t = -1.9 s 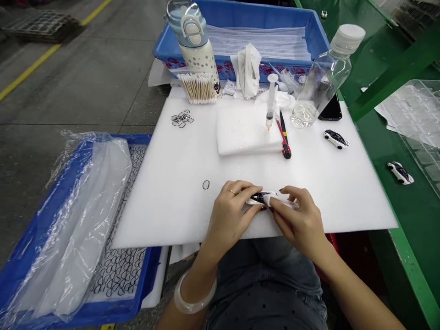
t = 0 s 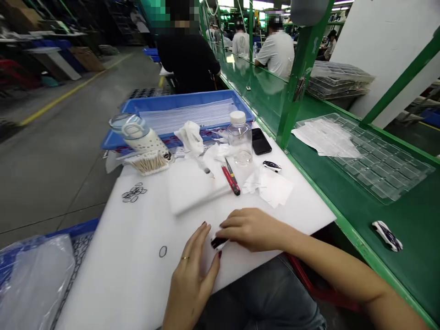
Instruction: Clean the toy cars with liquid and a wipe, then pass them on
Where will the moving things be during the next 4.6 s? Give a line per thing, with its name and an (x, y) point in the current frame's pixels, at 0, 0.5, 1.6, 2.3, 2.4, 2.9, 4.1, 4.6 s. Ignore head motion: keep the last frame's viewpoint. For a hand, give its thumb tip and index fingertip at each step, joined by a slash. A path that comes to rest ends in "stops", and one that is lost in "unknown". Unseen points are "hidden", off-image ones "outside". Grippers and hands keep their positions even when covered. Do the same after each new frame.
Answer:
white wipe: (269, 186) (269, 186) (269, 186) (269, 186) (269, 186) (269, 186) (246, 213) (247, 218)
clear plastic syringe: (202, 164) (202, 163) (231, 212) (232, 214) (233, 214) (244, 175) (202, 171) (202, 171)
left hand: (216, 251)/(212, 228) (232, 254)/(225, 229) (224, 246)/(222, 231) (224, 245)/(223, 230) (225, 245)/(223, 230) (223, 246)/(222, 228) (223, 261)/(220, 230) (224, 261)/(221, 233)
right hand: (240, 227)/(225, 232) (198, 173)/(205, 179) (238, 187)/(240, 222) (237, 191)/(241, 224) (236, 191)/(241, 224) (222, 190)/(233, 211) (245, 212)/(241, 213) (238, 242)/(233, 244)

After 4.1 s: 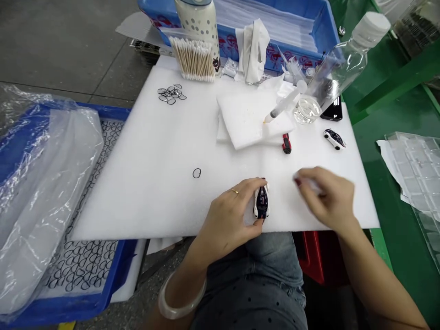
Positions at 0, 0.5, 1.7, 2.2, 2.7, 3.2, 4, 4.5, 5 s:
white wipe: (307, 182) (301, 186) (406, 65) (371, 45) (390, 107) (381, 39) (270, 204) (248, 213) (261, 224)
clear bottle with white cap: (337, 73) (337, 73) (337, 73) (343, 81) (437, 53) (348, 80) (336, 78) stops
small white foam pad: (254, 116) (254, 116) (254, 116) (254, 116) (267, 118) (262, 114) stops
thin black ring: (197, 173) (197, 173) (209, 180) hidden hidden hidden (251, 210) (246, 224) (255, 221)
left hand: (257, 214)/(269, 184) (257, 214)/(267, 187) (203, 180)/(208, 180) (201, 175)/(209, 178) (251, 158)/(255, 160) (245, 205)/(249, 205) (252, 211)/(253, 204) (254, 218)/(251, 210) (256, 223)/(253, 212)
right hand: (308, 180)/(305, 180) (285, 206)/(276, 205) outside/(426, 32) (386, 46)/(396, 23) outside (387, 55)/(402, 18) (282, 214)/(269, 212) (269, 236)/(257, 223) (280, 239)/(265, 229)

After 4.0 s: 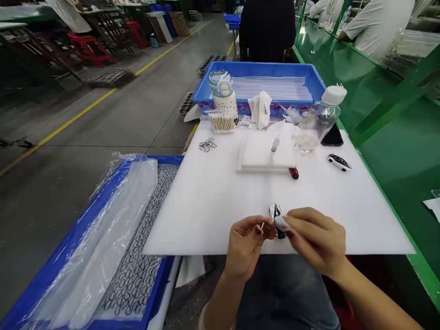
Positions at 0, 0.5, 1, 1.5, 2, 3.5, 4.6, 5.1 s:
white wipe: (280, 222) (262, 229) (273, 239) (291, 221) (292, 225) (292, 243) (321, 203) (321, 203)
thin black ring: (265, 225) (262, 236) (268, 234) hidden hidden hidden hidden hidden
left hand: (265, 226)/(267, 222) (267, 231)/(265, 226) (269, 235)/(267, 227) (280, 229)/(284, 223) (275, 225)/(277, 213) (273, 238)/(279, 215) (275, 226)/(276, 218) (273, 228)/(277, 216)
right hand: (289, 228)/(277, 225) (278, 243)/(270, 235) (288, 246)/(277, 242) (294, 221)/(287, 222) (289, 222)/(285, 223) (299, 235)/(289, 230) (288, 231)/(284, 225) (292, 237)/(284, 228)

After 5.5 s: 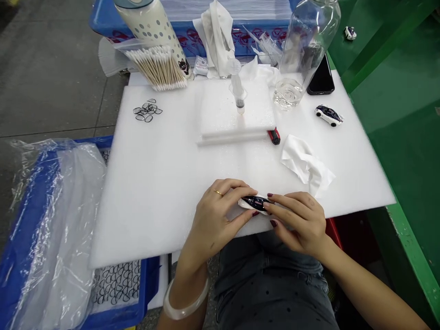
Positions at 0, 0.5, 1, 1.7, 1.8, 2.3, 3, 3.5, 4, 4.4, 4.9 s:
white and black toy car: (256, 204) (257, 205) (365, 156) outside stops
white and black toy car: (329, 115) (329, 115) (329, 115) (290, 139) (245, 202) (261, 193) (272, 187) (270, 189) (270, 189) (270, 189) (266, 202)
clear plastic syringe: (237, 86) (237, 86) (237, 86) (237, 86) (237, 86) (231, 100) (342, 159) (326, 166) (326, 170) (318, 175) (258, 81)
left hand: (254, 207)/(256, 194) (254, 208)/(254, 190) (237, 199)/(238, 186) (247, 203)/(237, 173) (247, 202)/(234, 169) (261, 220)/(266, 185) (280, 197)/(272, 182) (276, 195)/(269, 183) (276, 195)/(270, 181) (275, 194)/(271, 183) (267, 213)/(269, 190)
right hand: (274, 217)/(265, 207) (270, 216)/(264, 207) (353, 164)/(362, 141) (302, 150)/(294, 132) (267, 196)/(248, 185) (235, 131)/(234, 107) (424, 115)/(314, 180) unknown

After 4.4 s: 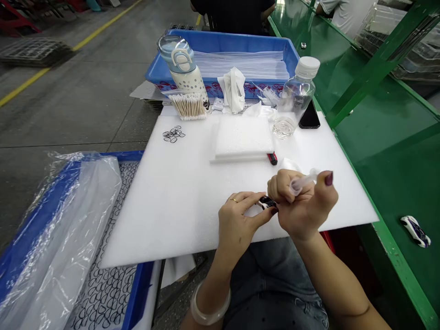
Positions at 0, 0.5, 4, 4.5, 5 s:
white and black toy car: (267, 204) (265, 217) (262, 214) stops
clear plastic syringe: (298, 185) (261, 122) stops
left hand: (272, 206)/(268, 196) (265, 224)/(267, 203) unknown
right hand: (340, 164)/(301, 207) (301, 112)/(294, 110) (311, 119)/(309, 110) (304, 118)/(310, 109) (315, 117)/(311, 110)

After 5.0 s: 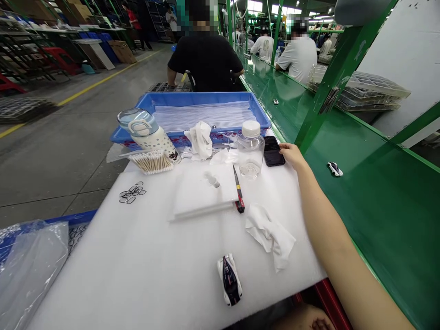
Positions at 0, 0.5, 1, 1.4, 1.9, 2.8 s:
right hand: (280, 153)/(276, 146) (281, 152)/(275, 148) (282, 155)/(276, 148) (282, 158)/(276, 147) (282, 158)/(276, 148) (272, 158)/(273, 146)

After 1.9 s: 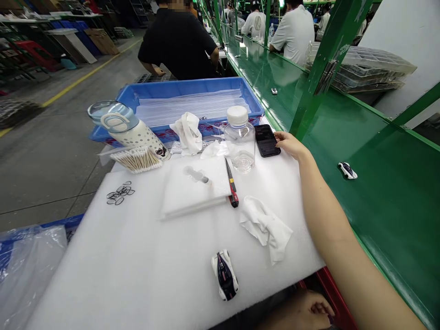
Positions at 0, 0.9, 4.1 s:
right hand: (277, 147)/(270, 137) (267, 148)/(267, 135) (269, 140)/(269, 138)

